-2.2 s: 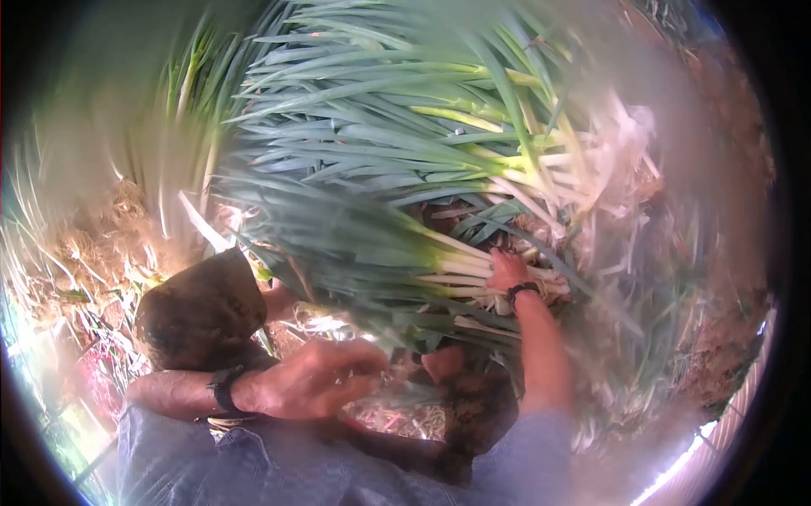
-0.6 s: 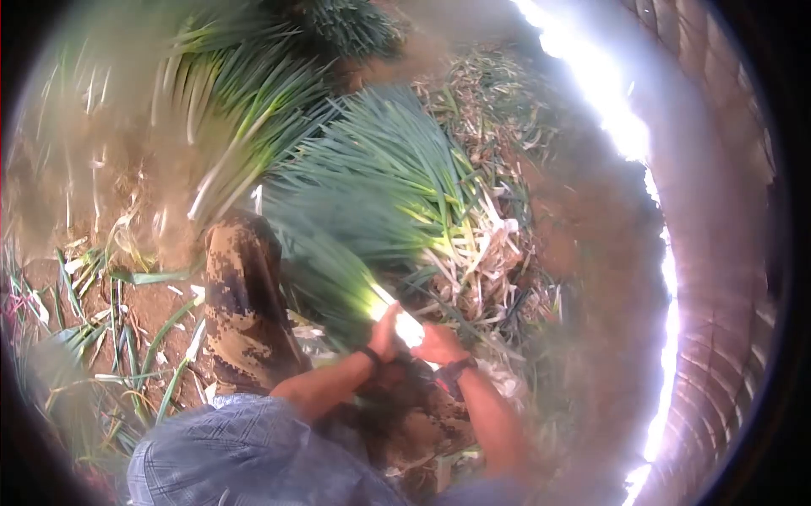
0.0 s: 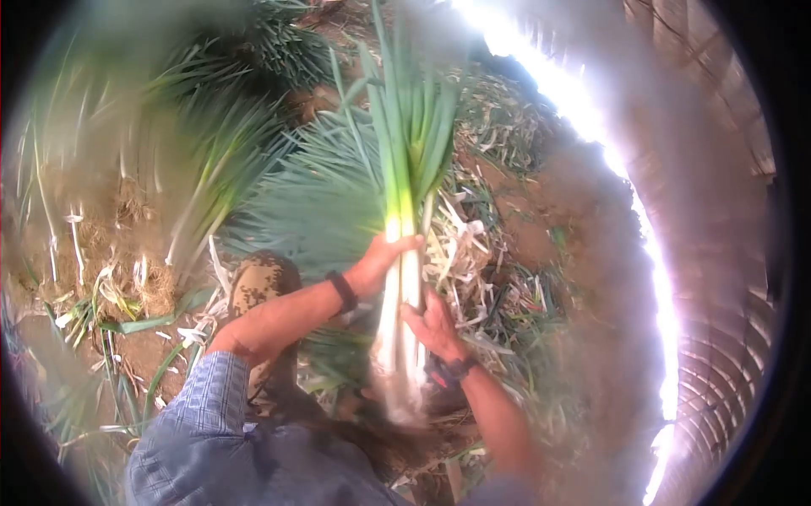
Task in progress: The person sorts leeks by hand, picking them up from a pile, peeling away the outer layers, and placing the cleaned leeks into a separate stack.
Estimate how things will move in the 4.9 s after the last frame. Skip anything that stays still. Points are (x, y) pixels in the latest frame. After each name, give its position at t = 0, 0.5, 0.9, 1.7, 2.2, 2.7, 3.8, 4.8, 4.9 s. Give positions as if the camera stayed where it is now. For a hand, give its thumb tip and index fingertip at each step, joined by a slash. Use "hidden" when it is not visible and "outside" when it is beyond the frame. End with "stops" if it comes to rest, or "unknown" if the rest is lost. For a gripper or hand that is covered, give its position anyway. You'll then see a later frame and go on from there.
bunch of leeks: (400, 221) (361, 201) (364, 195) (364, 204) (351, 186) (341, 176) (353, 179) (315, 175) (322, 179)
left hand: (419, 239)/(421, 241) (381, 198)/(380, 205) (378, 189)/(368, 199) (379, 202)/(376, 211) (369, 184)/(362, 193) (354, 167)/(349, 180) (362, 171)/(358, 185) (321, 165)/(321, 176) (330, 166)/(324, 176)
right hand: (405, 306)/(411, 291) (407, 365)/(410, 357) (436, 319)/(453, 292) (383, 403)/(382, 398) (382, 324)/(389, 320) (475, 379)/(491, 352) (392, 310)/(394, 302) (425, 369)/(443, 344) (411, 342)/(437, 312)

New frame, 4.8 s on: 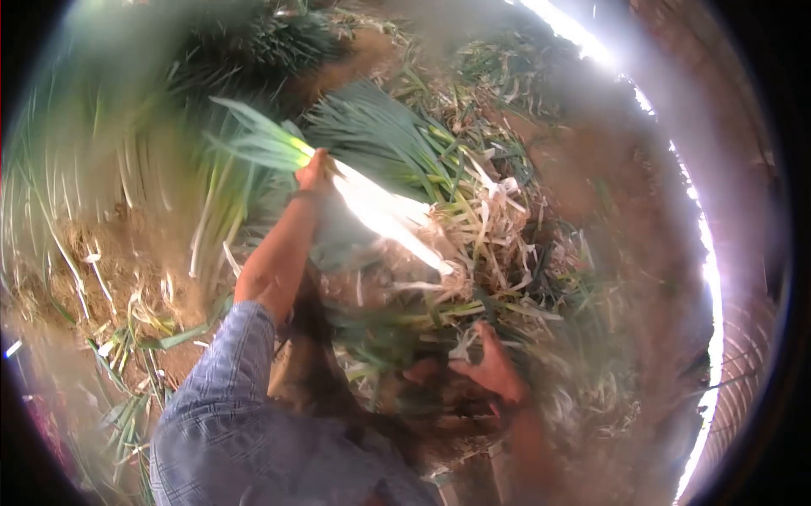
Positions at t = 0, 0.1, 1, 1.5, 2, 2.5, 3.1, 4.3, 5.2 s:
bunch of leeks: (317, 161) (325, 163) (328, 155) (369, 168) (363, 176) (375, 179) (422, 206) (399, 192) (371, 216)
left hand: (321, 149)/(324, 160) (329, 148)/(328, 159) (331, 148)/(336, 154) (369, 162)/(367, 170) (368, 159)/(365, 172) (384, 167)/(390, 170) (411, 194)/(408, 198) (403, 182)/(399, 193) (390, 235)/(394, 242)
right hand: (454, 360)/(474, 329) (436, 332)/(466, 294) (547, 344)/(567, 326) (403, 333)/(400, 321) (509, 372)/(531, 348) (414, 364)/(415, 363) (431, 316)/(431, 315) (439, 417)/(427, 422) (453, 324)/(438, 313)

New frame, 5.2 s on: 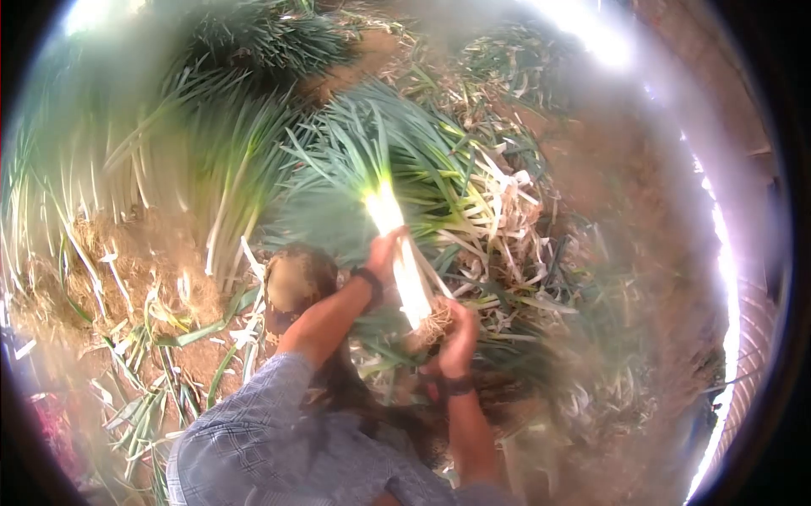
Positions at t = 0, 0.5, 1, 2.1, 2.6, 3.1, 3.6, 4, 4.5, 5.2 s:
bunch of leeks: (383, 209) (362, 216) (357, 219) (404, 294) (333, 230) (44, 147) hidden hidden hidden hidden
slender leek: hidden hidden hidden hidden hidden hidden hidden (424, 309) (444, 313) (510, 260)
left hand: (402, 227)/(407, 234) (369, 228)/(395, 236) (366, 232)/(391, 239) (367, 362)/(360, 318) (311, 356)/(299, 311) (52, 150)/(33, 161) (295, 158)/(303, 158) (384, 210)/(386, 215) (416, 249)/(417, 250) (440, 316)/(446, 302)
right hand: (465, 312)/(450, 302) (433, 298)/(423, 297) (408, 303)/(408, 302) (410, 302)/(394, 295) (318, 278)/(336, 230) (304, 270)/(309, 259) (433, 303)/(433, 307) (444, 311)/(444, 308) (434, 338)/(434, 326) (496, 259)/(500, 255)

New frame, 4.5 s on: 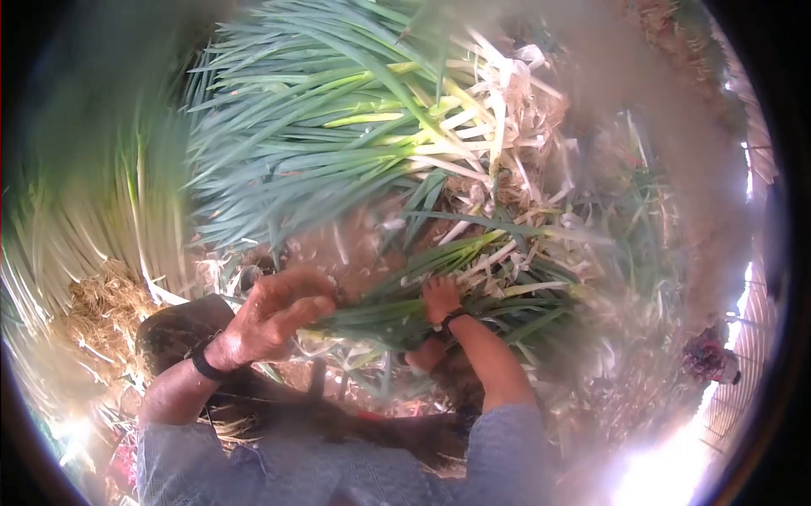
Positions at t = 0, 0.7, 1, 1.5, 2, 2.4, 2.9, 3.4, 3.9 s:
slender leek: (437, 268) (524, 273) (424, 301) (240, 269) (264, 241) (286, 240) (224, 204) (270, 254) (313, 265)
left hand: (322, 306)/(332, 293) (388, 400)/(401, 363) (419, 324)/(427, 290) (247, 195)/(256, 215) (279, 192)/(284, 201) (313, 184)/(309, 183) (235, 181)/(240, 194) (307, 252)/(303, 253) (354, 266)/(348, 278)
right hand: (428, 302)/(428, 283) (498, 259)/(507, 247) (428, 343)/(411, 281) (388, 432)/(399, 410) (435, 384)/(439, 376) (423, 486)/(432, 478) (617, 344)/(629, 323) (500, 308)/(503, 296) (599, 297)/(600, 288)

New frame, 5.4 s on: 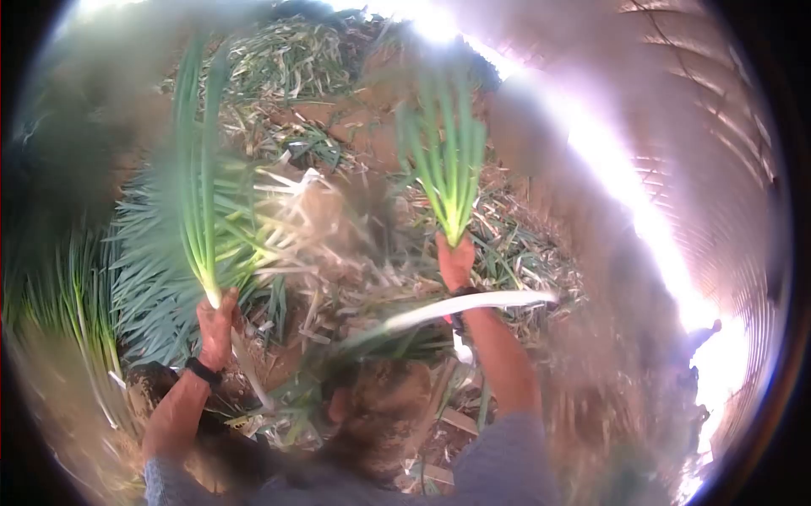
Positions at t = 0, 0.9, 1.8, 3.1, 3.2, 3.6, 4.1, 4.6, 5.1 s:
slender leek: (213, 293) (156, 275) (197, 311) (65, 307) (65, 307) (65, 307) hidden hidden hidden
leek with fanned leaves: (454, 238) (170, 269) (208, 305) (80, 304) (80, 304) (80, 304) hidden hidden hidden
handful of peeled leek leaves: hidden hidden hidden (235, 360) (232, 362) (256, 376) hidden hidden hidden
left hand: (233, 290)/(233, 305) (158, 271)/(167, 269) (176, 380)/(194, 341) (89, 367)/(86, 366) (74, 346)/(77, 342) (149, 356)/(151, 345) (202, 354)/(203, 349) (202, 316)/(209, 315) (245, 321)/(250, 320)
right hand: (441, 240)/(448, 234) (264, 359)/(271, 351) (254, 363)/(246, 344) (264, 396)/(263, 388) (241, 402)/(241, 396) (243, 412)/(241, 410) (464, 264)/(477, 249) (353, 313)/(355, 313) (332, 336)/(328, 336)

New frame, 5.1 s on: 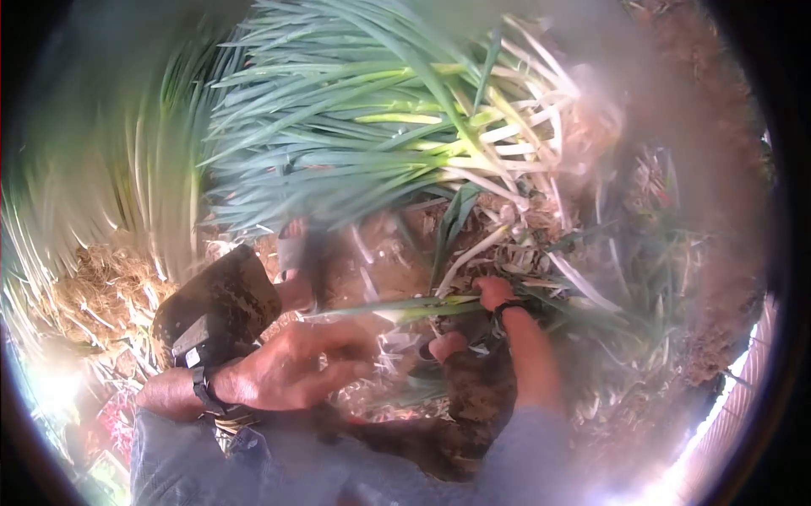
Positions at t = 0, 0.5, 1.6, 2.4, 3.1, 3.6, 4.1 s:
thin small leek: (444, 302) (594, 254) (311, 475) hidden hidden hidden hidden
left hand: (355, 371)/(368, 358) (405, 420)/(415, 392) (295, 505)/(335, 478) (83, 278)/(85, 248) (322, 183)/(342, 212) (306, 47)/(340, 53) (479, 125)/(501, 129)
right hand: (482, 290)/(478, 285) (581, 282)/(590, 279) (369, 459)/(362, 419) (322, 401)/(325, 387) (356, 352)/(358, 345) (390, 348)/(394, 340) (537, 160)/(545, 137)

